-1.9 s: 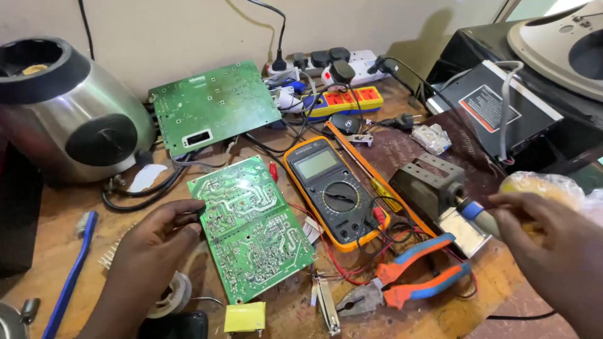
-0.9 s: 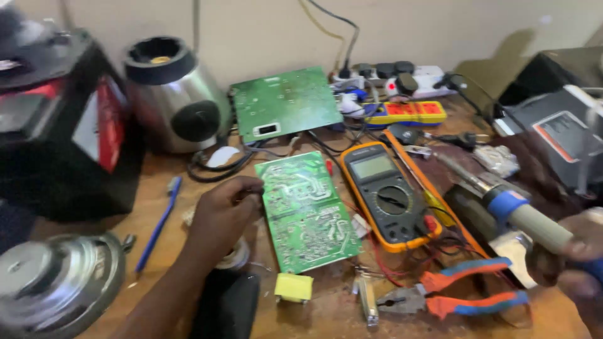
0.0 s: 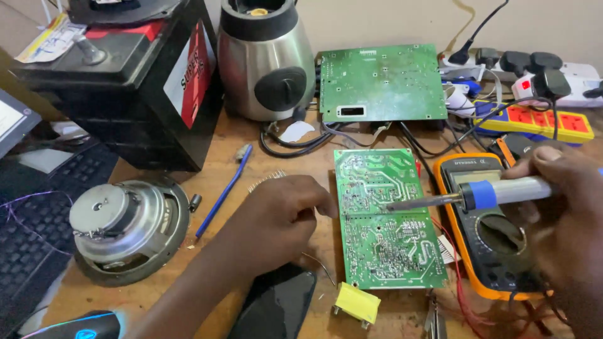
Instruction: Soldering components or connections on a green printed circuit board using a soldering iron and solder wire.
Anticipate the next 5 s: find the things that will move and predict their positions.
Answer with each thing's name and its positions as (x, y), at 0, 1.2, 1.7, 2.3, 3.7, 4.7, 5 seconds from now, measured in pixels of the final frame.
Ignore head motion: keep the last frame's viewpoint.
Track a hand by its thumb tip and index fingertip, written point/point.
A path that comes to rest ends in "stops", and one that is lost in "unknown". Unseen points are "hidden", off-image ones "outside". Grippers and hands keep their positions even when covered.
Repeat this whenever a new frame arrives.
blue and grey soldering iron: (514, 191) (586, 201) (522, 182) (535, 172) (481, 170) (478, 187) (476, 188)
blue toothbrush: (224, 193) (224, 193) (224, 193) (224, 193) (326, 193) (326, 199) (326, 199)
left hand: (298, 219)/(331, 217) outside/(447, 336) (325, 215)/(331, 209) (331, 220)/(340, 210) (345, 200)/(335, 188) (352, 213)/(341, 196) (353, 213)/(343, 197)
right hand: (543, 157)/(523, 176) outside/(573, 187) (553, 148)/(497, 172) (513, 169)/(514, 167) (466, 161)/(465, 165) (457, 177)/(451, 186) (456, 184)/(455, 184)

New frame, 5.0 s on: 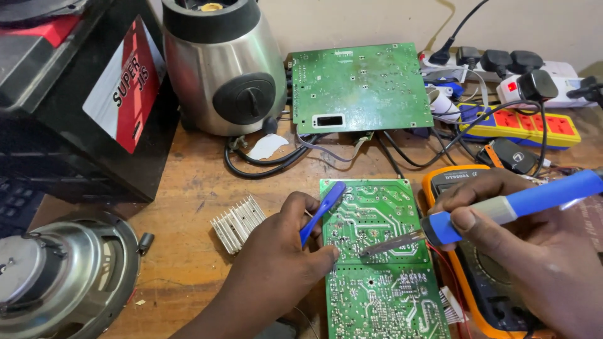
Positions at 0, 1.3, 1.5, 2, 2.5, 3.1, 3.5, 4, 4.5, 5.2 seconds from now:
blue and grey soldering iron: (479, 217) (479, 220) (478, 220) (509, 202) (468, 216) (464, 219) (463, 226) (459, 242) (457, 227) (492, 204)
blue toothbrush: (304, 234) (276, 246) (299, 260) (297, 245) (296, 229) (290, 229) (290, 230) (290, 230) (251, 230) (274, 225)
green circuit board with silver traces: (379, 264) (383, 264) (383, 264) (372, 256) (365, 250) (367, 252) (366, 253) (366, 252) (367, 254) (360, 247)
left hand: (337, 249)/(324, 228) (300, 253)/(316, 254) (314, 274)/(338, 270) (311, 259)/(334, 256) (314, 225)/(317, 196) (310, 231)/(318, 206) (311, 231)/(319, 204) (310, 233)/(318, 204) (286, 230)/(305, 231) (290, 235)/(317, 239)
right hand: (455, 212)/(453, 211) (452, 215)/(451, 211) (453, 211)/(448, 213) (490, 189)/(480, 193) (449, 210)/(443, 206) (446, 213)/(439, 207) (440, 225)/(436, 211) (435, 243)/(433, 229) (434, 225)/(436, 218) (476, 188)/(466, 191)

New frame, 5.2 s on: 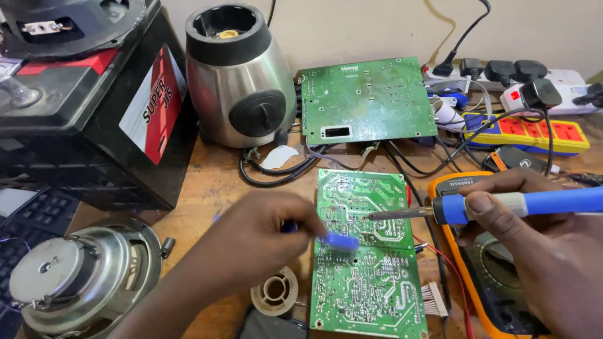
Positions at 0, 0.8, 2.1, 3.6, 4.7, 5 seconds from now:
blue and grey soldering iron: (493, 206) (497, 208) (476, 228) (474, 215) (479, 218) (499, 211)
blue toothbrush: (285, 227) (299, 256) (299, 236) (306, 235) (302, 243) (296, 232)
green circuit board with silver traces: (367, 248) (391, 249) stops
left hand: (301, 237)/(326, 241) (328, 268)/(337, 273) (341, 245)/(331, 238) (333, 229)/(333, 214) (329, 259)/(344, 250) (322, 238)/(331, 247)
right hand: (476, 190)/(468, 195) (478, 191)/(470, 202) (457, 225)/(448, 217) (453, 210)/(451, 213) (456, 211)/(451, 210) (476, 203)/(470, 203)

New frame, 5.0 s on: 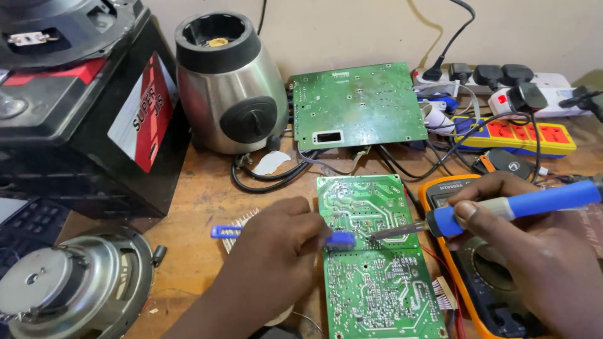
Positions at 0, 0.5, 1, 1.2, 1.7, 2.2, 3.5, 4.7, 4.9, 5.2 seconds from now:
blue and grey soldering iron: (482, 213) (453, 224) (450, 225) (451, 223) (453, 229) (451, 222) (451, 222) (467, 217) stops
blue toothbrush: (283, 236) (291, 240) (288, 255) (288, 259) (278, 247) (281, 252) (284, 254) (254, 238) (266, 250) (260, 244)
left hand: (309, 243)/(317, 251) (308, 222)/(322, 210) (317, 236)/(319, 206) (321, 240)/(320, 212) (308, 227)/(319, 214) (308, 263)/(330, 257) (313, 223)/(327, 210) (299, 240)/(324, 226) (317, 246)/(327, 244) (309, 236)/(327, 223)
right hand: (460, 205)/(454, 205) (437, 218)/(428, 210) (433, 217)/(426, 213) (431, 217)/(431, 216) (431, 223)/(433, 224) (430, 214)/(429, 219) (434, 215)/(430, 213) (445, 204)/(442, 217) stops

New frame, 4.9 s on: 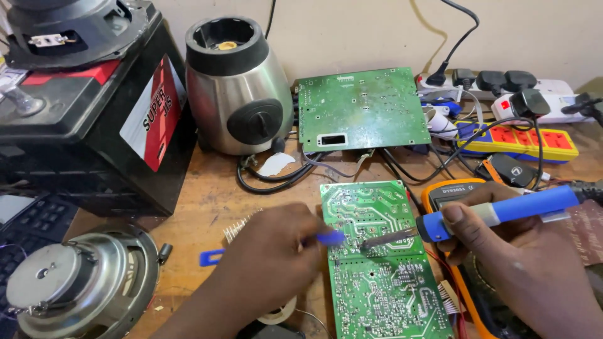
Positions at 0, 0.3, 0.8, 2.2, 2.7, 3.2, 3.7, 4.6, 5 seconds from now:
blue and grey soldering iron: (470, 218) (471, 218) (457, 225) (460, 227) (468, 218) (461, 224) (453, 226) stops
blue toothbrush: (273, 248) (267, 241) (289, 255) (283, 251) (260, 235) (282, 248) (288, 249) (289, 250) (273, 241)
left hand: (323, 244)/(332, 243) (315, 234)/(334, 222) (319, 225)/(328, 220) (325, 241)/(327, 224) (307, 225)/(305, 232) (313, 219)/(317, 220) (318, 236)/(326, 210) (322, 241)/(326, 211) (312, 237)/(331, 233)
right hand: (446, 207)/(442, 218) (448, 205)/(445, 221) (439, 215)/(437, 213) (443, 219)/(438, 221) (447, 207)/(442, 218) (443, 219)/(434, 216) (439, 215)/(432, 219) (436, 217)/(429, 219) (436, 219)/(430, 223)

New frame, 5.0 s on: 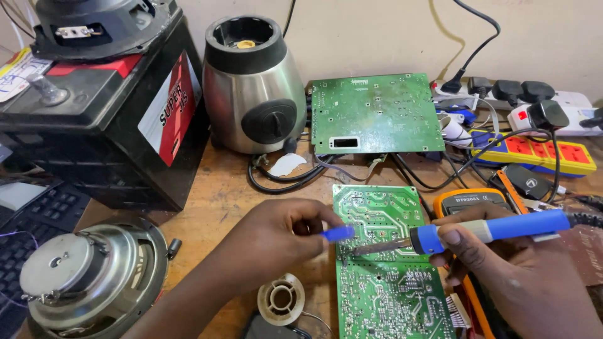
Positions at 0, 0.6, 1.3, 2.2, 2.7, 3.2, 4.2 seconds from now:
blue and grey soldering iron: (464, 234) (487, 225) (465, 242) (476, 231) (475, 232) (459, 242) (467, 240)
blue toothbrush: (283, 244) (250, 223) (300, 253) (274, 251) (269, 243) (294, 255) (296, 258)
left hand: (322, 241)/(342, 238) (302, 234)/(293, 225) (333, 232)/(333, 226) (319, 260)/(316, 258) (318, 243)/(318, 254) (334, 227)/(337, 226) (334, 235)/(337, 233)
right hand: (448, 229)/(442, 232) (471, 215)/(458, 218) (447, 238)/(435, 230) (458, 225)/(450, 226) (454, 225)/(449, 224) (438, 239)/(431, 232) (451, 231)/(447, 236)

